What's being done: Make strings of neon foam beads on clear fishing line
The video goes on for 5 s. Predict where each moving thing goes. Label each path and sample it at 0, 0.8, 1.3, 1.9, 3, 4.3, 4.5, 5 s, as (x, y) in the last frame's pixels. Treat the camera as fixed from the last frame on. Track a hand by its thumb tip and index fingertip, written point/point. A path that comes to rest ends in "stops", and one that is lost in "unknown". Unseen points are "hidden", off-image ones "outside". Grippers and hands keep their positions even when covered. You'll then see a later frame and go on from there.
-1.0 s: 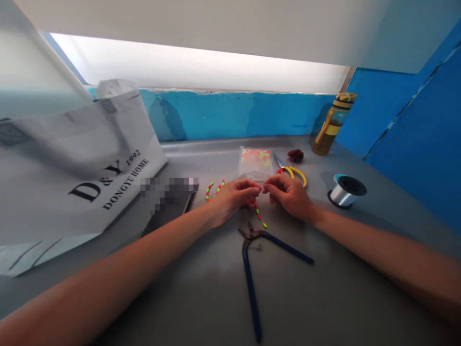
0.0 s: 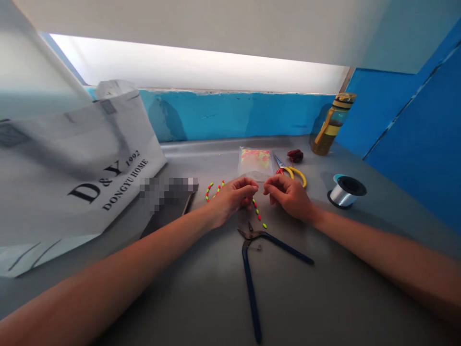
string of neon foam beads on clear fishing line: (257, 211) (257, 212) (257, 212) (257, 212) (257, 212) (257, 212) (260, 214) (261, 220)
left hand: (260, 191)/(257, 191) (262, 188)/(262, 189) (262, 190)/(263, 189) (261, 185)/(257, 190) (263, 190)/(263, 192) (264, 191)/(264, 195) (263, 185)/(264, 190) (257, 173)/(254, 180)
right hand: (265, 187)/(266, 191) (266, 185)/(268, 190) (267, 185)/(268, 189) (267, 185)/(268, 188) (268, 183)/(269, 186) (270, 179)/(270, 181) (267, 185)/(259, 175) (247, 209)/(242, 205)

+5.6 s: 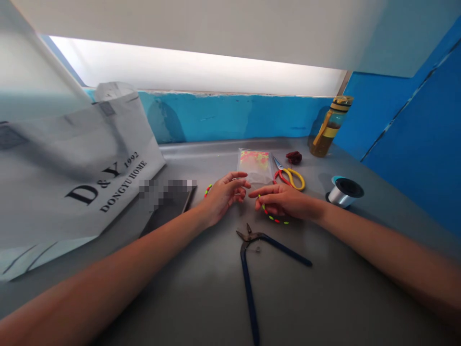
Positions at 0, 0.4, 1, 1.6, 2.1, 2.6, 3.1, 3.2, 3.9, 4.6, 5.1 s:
string of neon foam beads on clear fishing line: (268, 214) (270, 213) (270, 214) (272, 212) (272, 212) (269, 219) (266, 211) (263, 207) (261, 205) (271, 213) (269, 211)
left hand: (248, 183)/(247, 176) (259, 194)/(261, 191) (259, 191)/(257, 193) (260, 194)/(260, 197) (259, 192)/(257, 193) (257, 189)/(254, 190) (259, 193)/(258, 192) (259, 193)/(258, 192) (258, 191)/(256, 190) (251, 189)/(249, 181) (259, 195)/(259, 193)
right hand: (260, 203)/(248, 197) (259, 200)/(257, 191) (257, 195)/(260, 201) (263, 197)/(263, 204) (259, 195)/(262, 201) (258, 200)/(259, 208) (267, 190)/(262, 194) (269, 189)/(262, 190) (271, 188)/(267, 194) (265, 183)/(260, 192) (262, 188)/(260, 195)

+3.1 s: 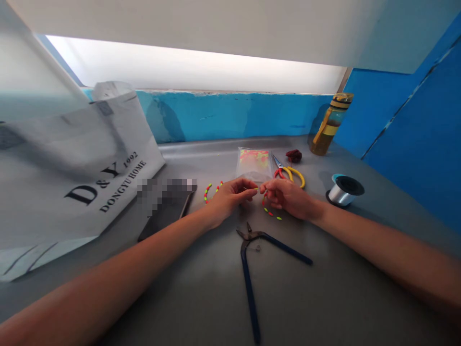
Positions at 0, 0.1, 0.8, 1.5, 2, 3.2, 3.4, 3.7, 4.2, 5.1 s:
string of neon foam beads on clear fishing line: (267, 210) (264, 206) (261, 204) (271, 211) (270, 210) (266, 208) (267, 203) (268, 205) (269, 206) (281, 196)
left hand: (259, 192)/(258, 191) (259, 192)/(258, 191) (258, 189)/(256, 189) (251, 188)/(248, 179) (259, 193)/(259, 192) stops
right hand: (267, 189)/(262, 193) (269, 188)/(262, 189) (271, 187)/(267, 192) (265, 182)/(260, 190) (262, 187)/(260, 194) (264, 185)/(258, 187) (262, 187)/(260, 190) (259, 190)/(258, 197) (260, 193)/(262, 198) (275, 182)/(275, 180)

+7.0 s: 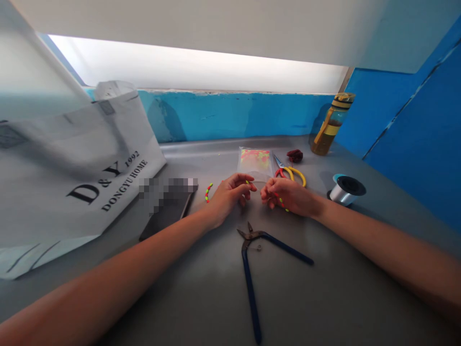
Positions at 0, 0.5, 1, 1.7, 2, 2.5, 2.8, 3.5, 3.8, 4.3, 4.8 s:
string of neon foam beads on clear fishing line: (279, 201) (278, 201) (277, 204) (275, 204) (275, 204) (283, 196) (281, 196) (278, 196) (275, 199) (265, 194) (254, 188)
left hand: (253, 189)/(254, 181) (248, 188)/(253, 186) (262, 191)/(260, 192) (261, 189)/(259, 192) (262, 190)/(260, 194) (261, 191)/(259, 194) (261, 192)/(259, 195) (259, 186)/(255, 191) (258, 184)/(254, 189) (256, 184)/(254, 187) (254, 182)/(257, 182)
right hand: (270, 191)/(269, 193) (268, 188)/(269, 192) (262, 189)/(263, 191) (260, 190)/(259, 192) (261, 192)/(262, 194) (274, 180)/(274, 179) (273, 180)/(273, 178) (271, 185)/(271, 187) (266, 192)/(267, 191) stops

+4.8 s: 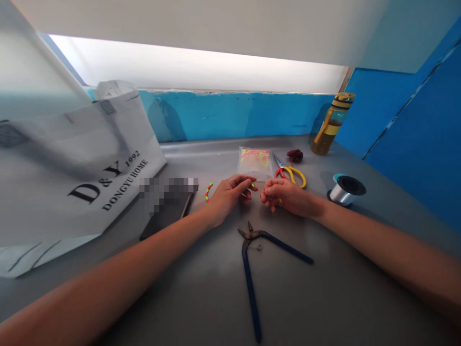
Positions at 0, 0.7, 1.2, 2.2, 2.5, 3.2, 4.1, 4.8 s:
string of neon foam beads on clear fishing line: (254, 187) (265, 196) (263, 197) (262, 195) (261, 193) (261, 190) (262, 191) (258, 189)
left hand: (254, 182)/(257, 181) (258, 186)/(255, 185) (251, 187)/(250, 184) (262, 193)/(263, 190) (263, 191)/(260, 194) (263, 192)/(260, 195) (263, 192)/(261, 195) (259, 188)/(255, 191)
right hand: (264, 194)/(267, 194) (265, 193)/(266, 195) (264, 189)/(265, 192) (260, 190)/(264, 195) (260, 192)/(262, 195) (272, 182)/(271, 181) (269, 186)/(270, 187) (263, 200)/(265, 201)

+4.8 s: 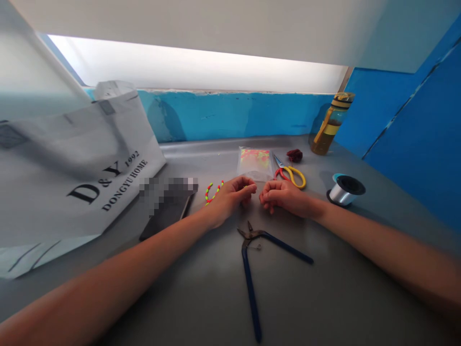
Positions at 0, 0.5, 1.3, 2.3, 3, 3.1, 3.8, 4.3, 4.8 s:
string of neon foam beads on clear fishing line: (258, 189) (250, 183) (261, 195) (259, 188) stops
left hand: (259, 188)/(255, 191) (256, 184)/(252, 188) (253, 187)/(251, 180) (258, 186)/(261, 193) (263, 194)/(262, 195) (263, 193)/(261, 195) (261, 192)/(261, 195) (261, 192)/(260, 196) (258, 189)/(256, 192)
right hand: (263, 200)/(265, 201) (265, 203)/(266, 202) (266, 194)/(267, 195) (260, 187)/(265, 195) (259, 190)/(265, 198) (259, 191)/(265, 197) (273, 181)/(272, 180) (265, 192)/(266, 195) (262, 200)/(266, 204)

